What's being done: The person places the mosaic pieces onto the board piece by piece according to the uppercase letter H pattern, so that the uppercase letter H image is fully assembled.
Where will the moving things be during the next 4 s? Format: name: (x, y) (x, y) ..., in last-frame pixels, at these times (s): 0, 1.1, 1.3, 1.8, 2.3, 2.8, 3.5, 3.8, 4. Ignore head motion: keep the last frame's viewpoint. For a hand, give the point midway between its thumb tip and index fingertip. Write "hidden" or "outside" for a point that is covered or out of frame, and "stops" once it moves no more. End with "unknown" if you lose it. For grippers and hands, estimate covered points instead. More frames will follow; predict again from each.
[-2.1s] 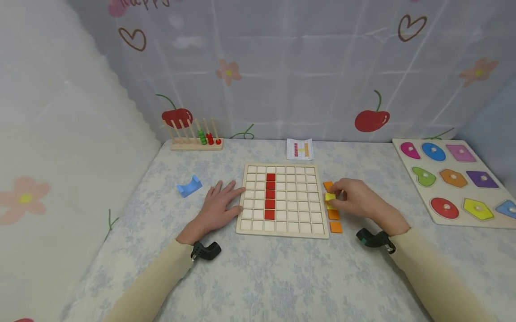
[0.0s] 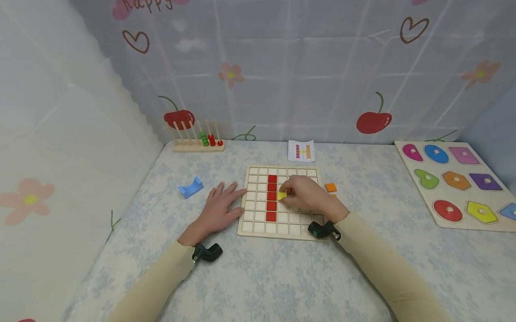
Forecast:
orange square tile: (334, 207) (334, 207) (334, 207) (334, 207) (334, 207) (334, 207) (344, 204) stops
right hand: (282, 198) (283, 198) (283, 198) (292, 195) (318, 201) (331, 204) (347, 207) stops

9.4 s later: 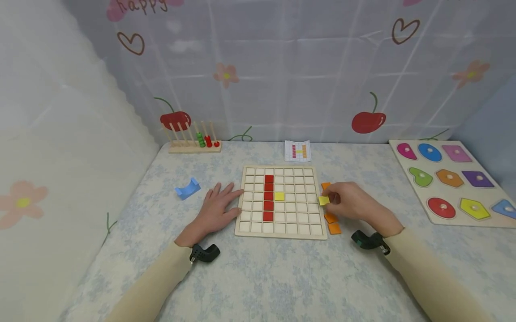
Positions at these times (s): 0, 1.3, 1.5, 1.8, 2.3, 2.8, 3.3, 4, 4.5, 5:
yellow square tile: (324, 200) (291, 195) stops
right hand: (327, 203) (294, 198) (293, 198) (293, 198) (292, 198) (292, 197) (291, 198) (322, 197) (338, 196) (342, 195)

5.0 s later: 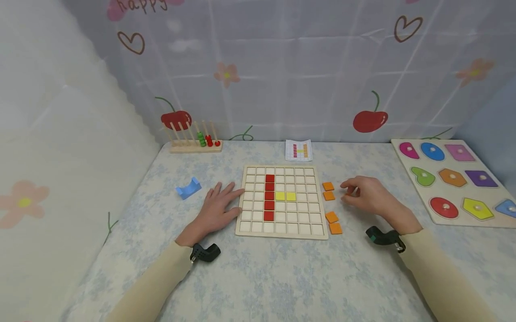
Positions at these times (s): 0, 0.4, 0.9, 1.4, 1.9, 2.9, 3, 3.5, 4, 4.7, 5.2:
orange square tile: hidden (348, 197) (348, 198) (348, 198) (348, 197) (348, 197) (348, 198) (336, 194) (311, 193) (301, 188) (299, 179)
right hand: (344, 195) (346, 198) (349, 200) (350, 200) (350, 200) (351, 200) (350, 200) (338, 197) (314, 196) (304, 191) (301, 181)

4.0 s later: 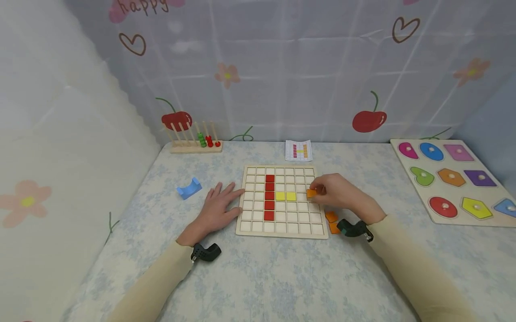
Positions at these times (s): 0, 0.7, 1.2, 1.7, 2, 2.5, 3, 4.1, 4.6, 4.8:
orange square tile: (311, 193) (301, 188) (299, 179) stops
right hand: (314, 196) (304, 191) (301, 181) (301, 179) (302, 179) (302, 179) (315, 182) (333, 187) stops

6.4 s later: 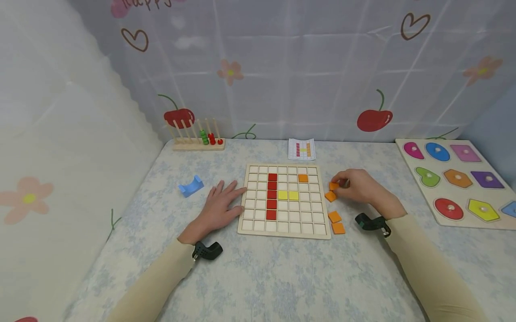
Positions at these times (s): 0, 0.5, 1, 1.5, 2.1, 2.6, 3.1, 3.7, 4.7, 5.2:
orange square tile: (334, 186) (325, 185) (309, 186) (304, 186) stops
right hand: (335, 187) (327, 187) (311, 186) (305, 186) (305, 187) (306, 186) (305, 186) (307, 185) (332, 194) (333, 196)

